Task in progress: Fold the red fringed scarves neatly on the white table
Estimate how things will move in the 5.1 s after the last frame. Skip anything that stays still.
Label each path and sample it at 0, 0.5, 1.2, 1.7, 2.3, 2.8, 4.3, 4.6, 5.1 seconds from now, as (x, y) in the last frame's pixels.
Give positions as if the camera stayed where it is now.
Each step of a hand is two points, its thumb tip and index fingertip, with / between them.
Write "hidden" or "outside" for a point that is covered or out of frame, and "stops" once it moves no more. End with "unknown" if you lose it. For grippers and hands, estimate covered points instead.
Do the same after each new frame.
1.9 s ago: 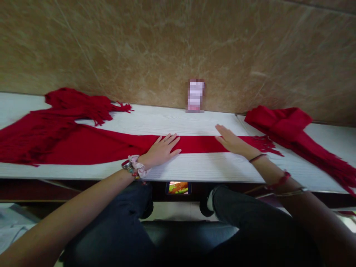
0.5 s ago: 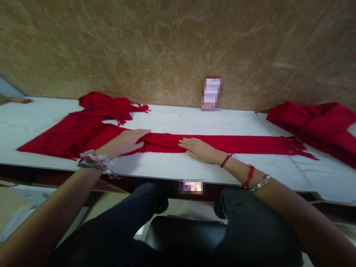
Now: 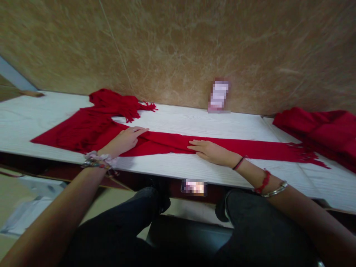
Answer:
left hand: (137, 138)/(147, 131) (124, 125)/(128, 126) (137, 134)/(146, 130) (133, 144)/(139, 141) (146, 147)/(154, 143) (172, 148)/(177, 139) (208, 150)/(207, 139) (208, 150)/(208, 139) (205, 149)/(205, 138)
right hand: (195, 153)/(186, 149) (198, 153)/(186, 150) (204, 153)/(190, 151) (205, 151)/(190, 150) (205, 152)/(191, 153) (206, 156)/(196, 150) (249, 150)/(242, 140) (281, 150)/(276, 141) (241, 150)/(235, 141)

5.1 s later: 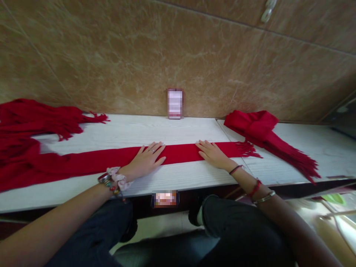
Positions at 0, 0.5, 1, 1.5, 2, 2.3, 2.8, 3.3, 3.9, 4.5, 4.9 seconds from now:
left hand: (164, 158)/(165, 147) (162, 158)/(163, 147) (162, 159)/(164, 147) (161, 156)/(161, 147) (159, 158)/(158, 146) (152, 157)/(147, 145) (156, 158)/(152, 144) (157, 160)/(155, 147) (164, 161)/(168, 150) (163, 161)/(167, 150) (161, 162)/(162, 148)
right hand: (199, 153)/(195, 145) (239, 146)/(239, 142) (203, 154)/(198, 145) (176, 159)/(172, 147) (169, 163)/(165, 151) (168, 164)/(163, 154) (171, 157)/(168, 145) (202, 150)/(196, 143) (184, 158)/(179, 149) (221, 144)/(220, 138) (171, 161)/(169, 149)

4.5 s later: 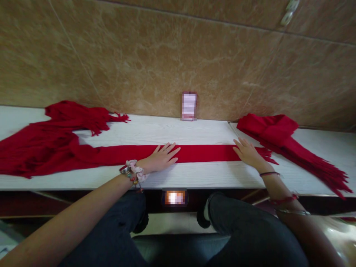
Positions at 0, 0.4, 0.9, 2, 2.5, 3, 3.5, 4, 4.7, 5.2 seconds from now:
left hand: (176, 159)/(179, 149) (174, 160)/(175, 146) (116, 152)/(118, 142) (81, 152)/(94, 150) (64, 158)/(71, 154) (70, 159)/(81, 155) (71, 167)/(85, 165) (118, 161)/(128, 152) (137, 154)/(138, 144) (137, 155)/(143, 150)
right hand: (234, 147)/(232, 141) (184, 160)/(182, 148) (175, 158)/(173, 146) (152, 165)/(144, 160) (152, 165)/(144, 160) (150, 166)/(143, 160) (151, 165)/(140, 162) (152, 165)/(141, 162) (152, 160)/(150, 149) (185, 155)/(181, 146)

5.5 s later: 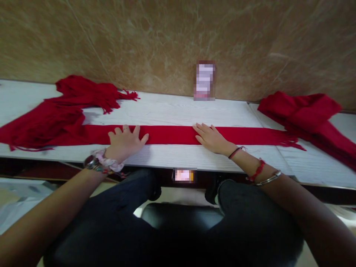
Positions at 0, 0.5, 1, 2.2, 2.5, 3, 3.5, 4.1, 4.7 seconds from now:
left hand: (147, 135)/(137, 128) (153, 137)/(156, 129) (145, 135)/(151, 127) (154, 136)/(157, 127) (166, 139)/(168, 130) unknown
right hand: (196, 137)/(193, 127) (196, 137)/(193, 127) (196, 137)/(192, 127) (196, 136)/(192, 127) (185, 136)/(180, 126) (216, 136)/(211, 127) (185, 136)/(182, 125) (201, 136)/(196, 126) (217, 136)/(213, 126)

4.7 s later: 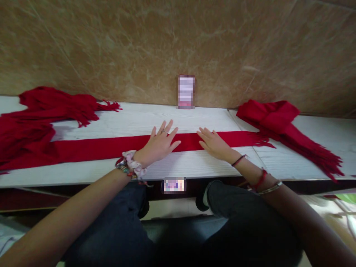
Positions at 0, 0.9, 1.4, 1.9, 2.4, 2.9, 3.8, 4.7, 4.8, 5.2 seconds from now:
long red fringed scarf: (125, 145) (125, 145) (126, 146) (127, 145) (127, 145) (126, 144) (141, 149) (142, 151) (142, 151) (137, 148)
left hand: (176, 142)/(174, 130) (192, 136)/(194, 131) (207, 135)/(205, 133) (214, 131)/(213, 132) (217, 120)/(223, 115) (220, 125)/(227, 116) (203, 133)/(202, 133) (193, 139)/(184, 132) (192, 136)/(185, 127) (193, 149)/(201, 142)
right hand: (202, 143)/(198, 134) (211, 148)/(206, 142) (225, 147)/(219, 147) (226, 142)/(220, 141) (229, 124)/(225, 120) (221, 131)/(220, 125) (234, 117)/(232, 109) (222, 139)/(221, 135) (223, 139)/(220, 134) (225, 139)/(223, 130)

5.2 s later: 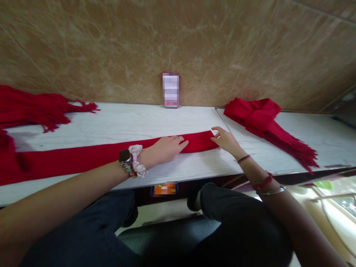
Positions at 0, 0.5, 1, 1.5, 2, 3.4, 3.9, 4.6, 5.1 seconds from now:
long red fringed scarf: (117, 154) (115, 155) (116, 153) (112, 154) (112, 154) (112, 154) (97, 153) (86, 150) (99, 151)
left hand: (179, 151)/(188, 143) (184, 148)/(191, 140) (176, 145)/(189, 141) (181, 158)/(187, 141) (178, 154)/(180, 141) (111, 135)/(113, 125) (28, 152)/(12, 142) outside (78, 137)/(93, 136)
right hand: (212, 138)/(210, 130) (213, 138)/(210, 132) (213, 138)/(211, 131) (208, 136)/(203, 131) (201, 144)/(195, 136) (152, 154)/(144, 141) (138, 160)/(129, 145) (158, 155)/(149, 142) (163, 149)/(152, 141)

